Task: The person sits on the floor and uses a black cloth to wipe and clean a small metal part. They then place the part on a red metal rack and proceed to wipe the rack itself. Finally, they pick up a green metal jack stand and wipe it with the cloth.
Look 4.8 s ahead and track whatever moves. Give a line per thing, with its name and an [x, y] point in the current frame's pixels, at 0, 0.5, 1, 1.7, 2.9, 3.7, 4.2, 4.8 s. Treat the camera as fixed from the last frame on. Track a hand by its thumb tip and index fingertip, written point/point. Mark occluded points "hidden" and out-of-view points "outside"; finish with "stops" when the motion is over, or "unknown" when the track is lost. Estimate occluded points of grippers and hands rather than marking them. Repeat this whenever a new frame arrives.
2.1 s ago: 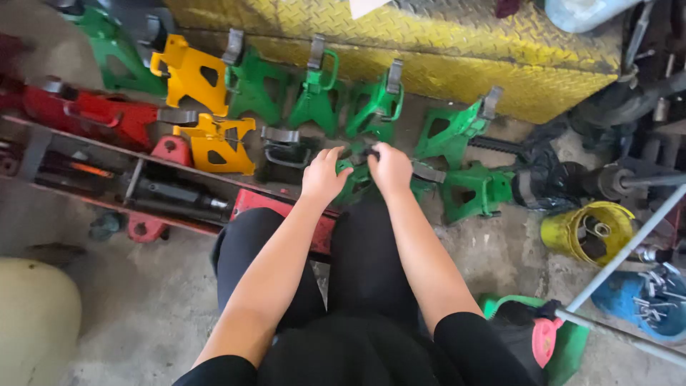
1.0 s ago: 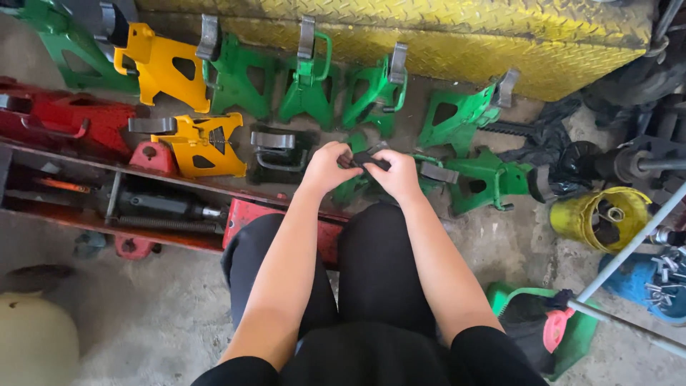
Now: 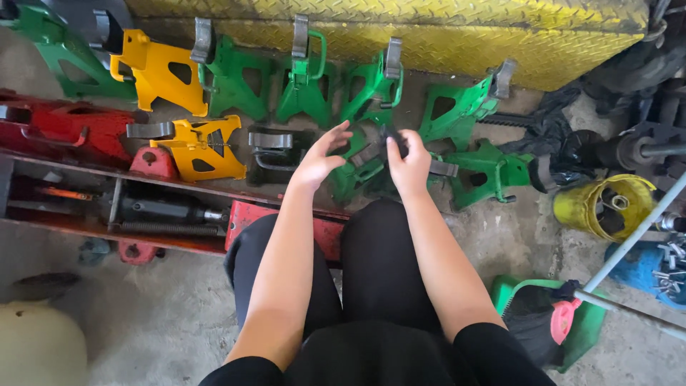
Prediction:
black cloth: [396, 143] [370, 135] [380, 129] [365, 144] [369, 148] [372, 146] [395, 148] [385, 157]
left hand: [346, 164]/[345, 125] [348, 177]/[369, 140] [349, 177]/[365, 132] [348, 180]/[365, 129] [350, 185]/[369, 130] [351, 187]/[377, 143] [361, 161]/[348, 129] [358, 168]/[339, 133]
right hand: [387, 140]/[395, 138] [377, 147]/[369, 128] [384, 146]/[378, 124] [373, 161]/[353, 144] [378, 163]/[357, 146] [382, 164]/[362, 145] [407, 157]/[409, 137] [395, 171]/[378, 151]

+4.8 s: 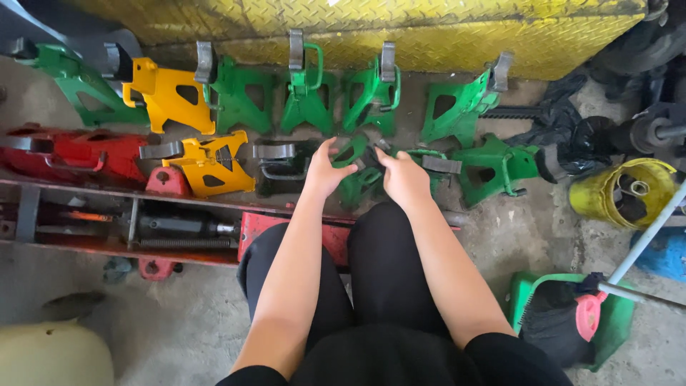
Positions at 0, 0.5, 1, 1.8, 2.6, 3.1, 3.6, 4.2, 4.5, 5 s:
black cloth: [377, 158] [370, 163] [367, 168] [379, 169] [374, 165] [375, 172] [392, 171] [379, 174] [393, 159] [384, 172]
left hand: [354, 170]/[333, 138] [354, 171]/[331, 140] [353, 170]/[337, 139] [351, 167]/[348, 138] [375, 134]/[385, 135] [378, 132]/[387, 134] [376, 132]/[386, 134] [377, 132]/[386, 131] [362, 145]/[341, 124] [365, 159]/[352, 141]
right hand: [388, 171]/[370, 152] [388, 173]/[371, 155] [387, 183]/[365, 166] [386, 176]/[379, 160] [375, 176]/[374, 171] [378, 177]/[378, 168] [396, 174]/[393, 164] [388, 181]/[382, 177] [401, 169]/[392, 151] [392, 181]/[375, 160]

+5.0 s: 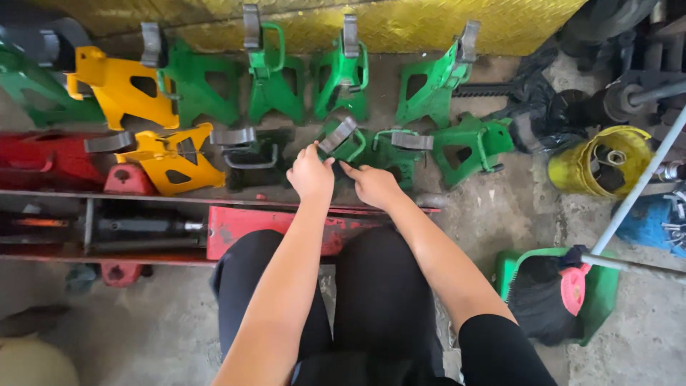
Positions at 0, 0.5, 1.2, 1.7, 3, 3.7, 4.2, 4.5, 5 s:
black cloth: [352, 174] [349, 173] [350, 169] [361, 156] [343, 175] [370, 186] [346, 178] stops
right hand: [361, 182]/[342, 162] [358, 182]/[338, 163] [360, 182]/[340, 163] [369, 168]/[356, 145] [355, 181]/[336, 162] [366, 172]/[361, 160] [354, 170]/[343, 157] stops

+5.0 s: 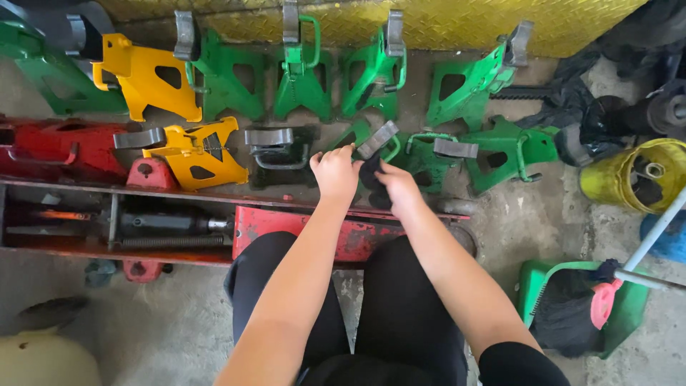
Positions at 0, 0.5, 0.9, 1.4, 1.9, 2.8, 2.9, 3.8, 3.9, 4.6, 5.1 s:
black cloth: [374, 180] [399, 182] [420, 181] [385, 172] [380, 169] [388, 158] [385, 160] [379, 167] [377, 165] [355, 193] [311, 183]
left hand: [359, 163]/[352, 146] [363, 162]/[351, 146] [364, 162]/[351, 148] [362, 162]/[349, 147] [363, 163]/[350, 148] [358, 163]/[349, 147] [360, 163]/[350, 147] [361, 161]/[349, 145] [361, 160]/[350, 144] [335, 176]/[318, 148] [245, 191]/[234, 166]
right hand: [376, 173]/[372, 163] [398, 173]/[400, 162] [426, 163]/[425, 170] [388, 163]/[381, 156] [383, 161]/[382, 147] [374, 171]/[384, 149] [376, 177]/[382, 150] [383, 166]/[383, 142] [377, 172]/[377, 148] [350, 180]/[348, 175] [322, 191]/[321, 187]

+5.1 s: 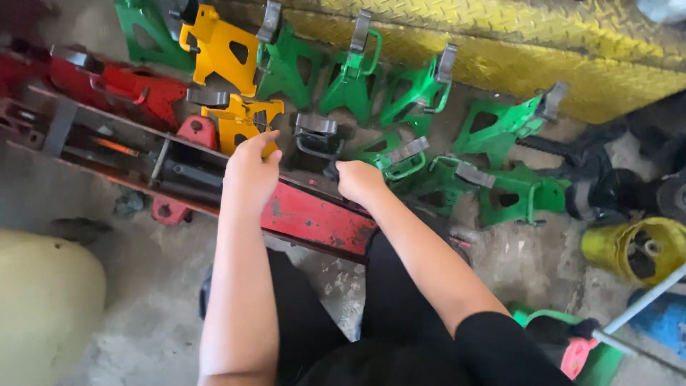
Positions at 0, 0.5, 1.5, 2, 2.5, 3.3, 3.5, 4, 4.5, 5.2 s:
black cloth: [333, 172] [308, 160] [319, 165] [314, 178] [318, 164] [306, 176] [302, 175] [318, 161] [312, 172] [319, 165]
left hand: [280, 155]/[276, 132] [295, 151]/[305, 116] [281, 150]/[299, 131] [282, 151]/[299, 131] [285, 150]/[301, 131] [292, 151]/[304, 132] stops
right hand: [342, 180]/[341, 178] [309, 176]/[309, 153] [322, 170]/[322, 169] [311, 169]/[311, 159] [320, 168]/[322, 167] [309, 171]/[310, 160] [304, 177]/[298, 170] [321, 174]/[322, 171] [317, 175]/[309, 165] [325, 169]/[324, 167]

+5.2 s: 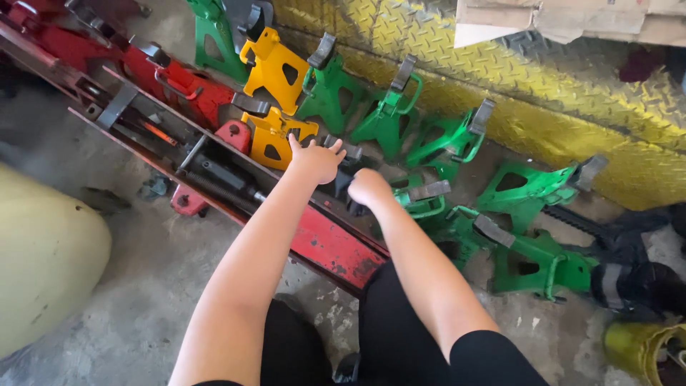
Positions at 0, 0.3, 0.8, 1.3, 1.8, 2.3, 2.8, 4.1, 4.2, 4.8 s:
black cloth: [349, 184] [364, 163] [345, 156] [349, 135] [349, 140] [347, 154] [342, 154] [336, 155] [341, 154] [357, 158]
left hand: [324, 167]/[344, 153] [318, 159]/[340, 137] [287, 106]/[319, 112] [329, 136]/[328, 140] [337, 132]/[335, 122] [328, 155]/[338, 145] [334, 151]/[335, 137] [332, 156]/[338, 140] [333, 158]/[338, 142] [337, 158]/[339, 141]
right hand: [354, 189]/[353, 187] [376, 149]/[383, 129] [354, 153]/[355, 139] [369, 140]/[373, 133] [357, 150]/[359, 131] [352, 161]/[350, 150] [351, 161]/[348, 149] [344, 161]/[342, 148] [348, 160]/[347, 147] [363, 167]/[361, 160]

